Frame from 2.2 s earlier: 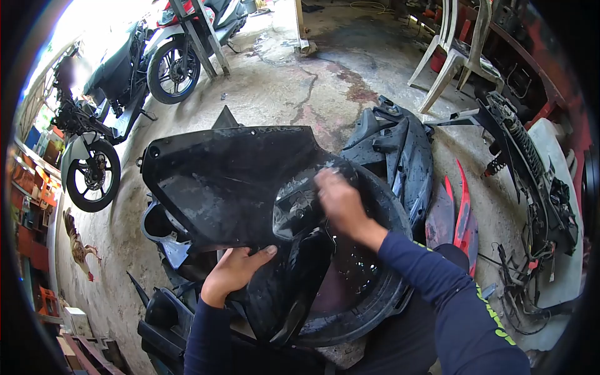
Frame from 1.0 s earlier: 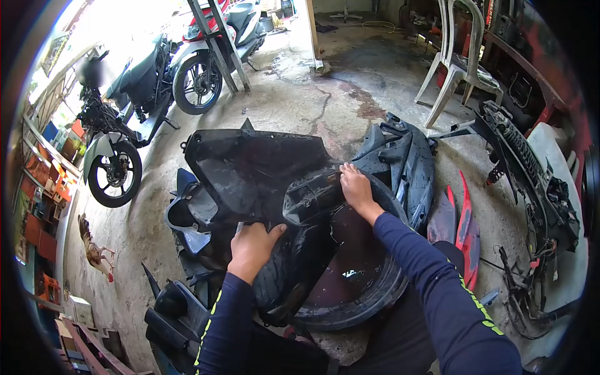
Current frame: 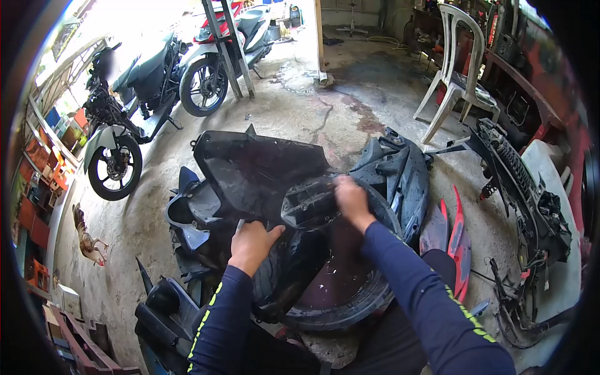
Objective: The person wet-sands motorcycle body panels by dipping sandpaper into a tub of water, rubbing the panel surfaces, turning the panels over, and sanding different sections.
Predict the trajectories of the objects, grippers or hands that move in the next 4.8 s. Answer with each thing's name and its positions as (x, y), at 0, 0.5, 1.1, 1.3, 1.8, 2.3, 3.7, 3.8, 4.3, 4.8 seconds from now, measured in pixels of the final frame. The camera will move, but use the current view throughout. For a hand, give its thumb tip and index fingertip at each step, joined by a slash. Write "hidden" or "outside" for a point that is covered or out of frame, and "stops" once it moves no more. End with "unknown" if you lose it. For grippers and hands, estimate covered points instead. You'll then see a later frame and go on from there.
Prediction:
small dark sandpaper piece: (338, 180) (330, 185) (320, 192) (317, 195) (312, 198) hidden (336, 178) (337, 177) (342, 173) (338, 180)
right hand: (333, 192)/(330, 182) (317, 195)/(313, 185) (332, 192)/(331, 184) (324, 201)/(322, 188) (325, 199)/(323, 189) (326, 198)/(324, 186) (330, 190)/(327, 183) (330, 188)/(329, 182) (334, 178)/(333, 171) (327, 191)/(326, 179)

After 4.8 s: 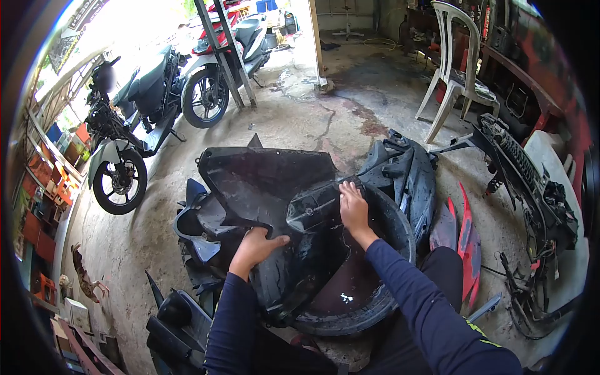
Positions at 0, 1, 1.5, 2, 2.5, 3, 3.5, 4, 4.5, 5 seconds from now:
large black motorcycle body panel: (279, 214) (319, 235) stops
small dark sandpaper piece: (347, 185) (346, 197) (345, 204) (350, 197) (354, 190) (358, 183) (361, 181) (365, 180) (364, 181) (359, 188)
left hand: (287, 236)/(266, 236) (304, 240)/(300, 252) (306, 239)/(298, 257) (303, 240)/(298, 256) (305, 239)/(295, 258) (306, 241)/(292, 261) (306, 243)/(289, 261) stops
right hand: (337, 196)/(334, 185) (360, 215)/(352, 200) (357, 209)/(350, 195) (359, 206)/(354, 192) (358, 191)/(356, 181) (362, 182)/(362, 173) (361, 183)/(362, 173) (363, 179)/(365, 170) (364, 183)/(366, 173) (360, 189)/(361, 179)

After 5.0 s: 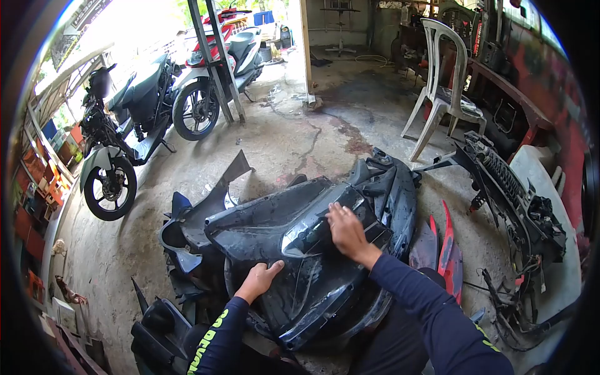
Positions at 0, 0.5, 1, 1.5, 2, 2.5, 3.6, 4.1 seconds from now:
small dark sandpaper piece: (333, 209) (337, 206) (340, 202) (343, 199) (349, 198) (352, 198) (355, 193) (354, 193)
right hand: (333, 209)/(335, 200) (330, 226)/(326, 213) (333, 221)/(328, 210) (338, 223)/(336, 206) (342, 222)/(339, 206) (344, 221)/(340, 206) (348, 209)/(349, 195) (345, 207)/(348, 195)

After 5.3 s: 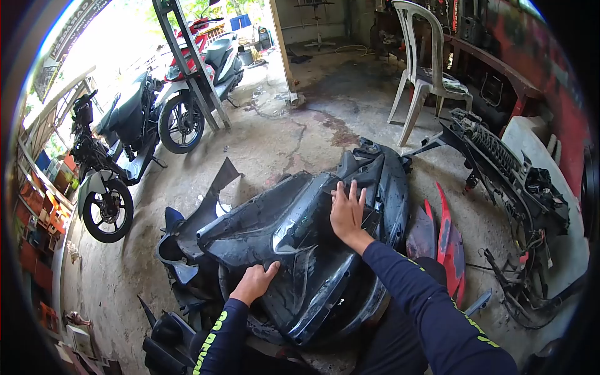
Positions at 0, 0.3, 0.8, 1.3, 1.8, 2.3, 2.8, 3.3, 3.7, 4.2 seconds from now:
small dark sandpaper piece: (340, 189) (337, 196) (334, 201) (335, 202) (333, 204) (335, 199) (330, 204) (332, 200) (340, 186) (335, 187)

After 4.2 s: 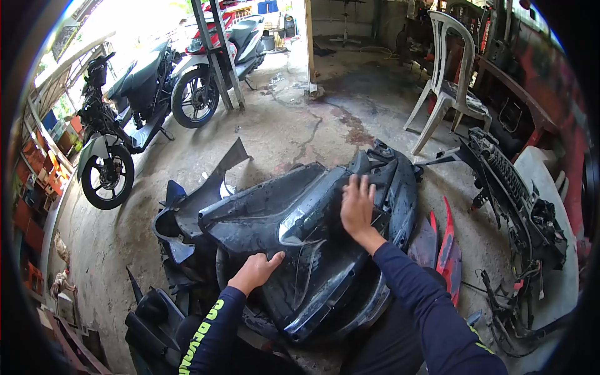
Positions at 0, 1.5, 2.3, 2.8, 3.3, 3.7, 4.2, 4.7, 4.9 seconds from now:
small dark sandpaper piece: (352, 185) hidden (339, 178) (337, 183) (343, 188) (319, 222) (318, 214) hidden hidden
right hand: (344, 192)/(351, 179) (334, 207)/(326, 193) (332, 204)/(324, 190) (333, 211)/(322, 197) (340, 215)/(328, 198) (338, 223)/(324, 209) (332, 212)/(323, 197) (333, 208)/(325, 194) (337, 202)/(330, 188)

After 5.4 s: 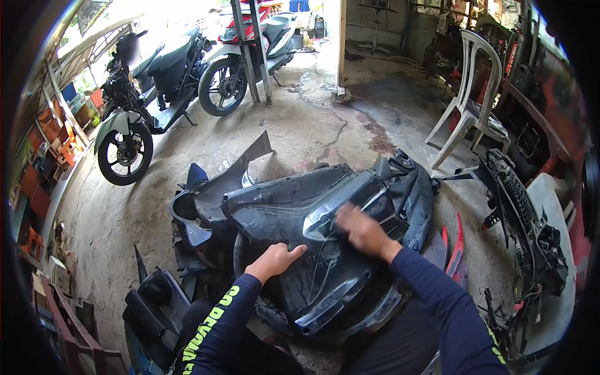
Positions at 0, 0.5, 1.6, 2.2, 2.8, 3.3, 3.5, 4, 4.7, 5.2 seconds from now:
small dark sandpaper piece: hidden (323, 229) (330, 232) (326, 233) (326, 233) (326, 232) (316, 229) (317, 229) (330, 231) (350, 203)
left hand: (304, 249)/(294, 249) (304, 248)/(288, 252) (309, 252)/(282, 251) (309, 255)/(283, 254) (309, 255)/(282, 252) (308, 253)/(282, 250) (308, 254)/(283, 250) (310, 253)/(283, 249) (307, 253)/(282, 249) (301, 240)/(277, 246)
right hand: (359, 217)/(348, 204) (341, 226)/(330, 211) (334, 243)/(320, 232) (328, 244)/(314, 234) (329, 245)/(316, 235) (328, 244)/(315, 232) (325, 243)/(313, 229) (326, 241)/(313, 230) (329, 245)/(318, 234) (356, 202)/(350, 196)

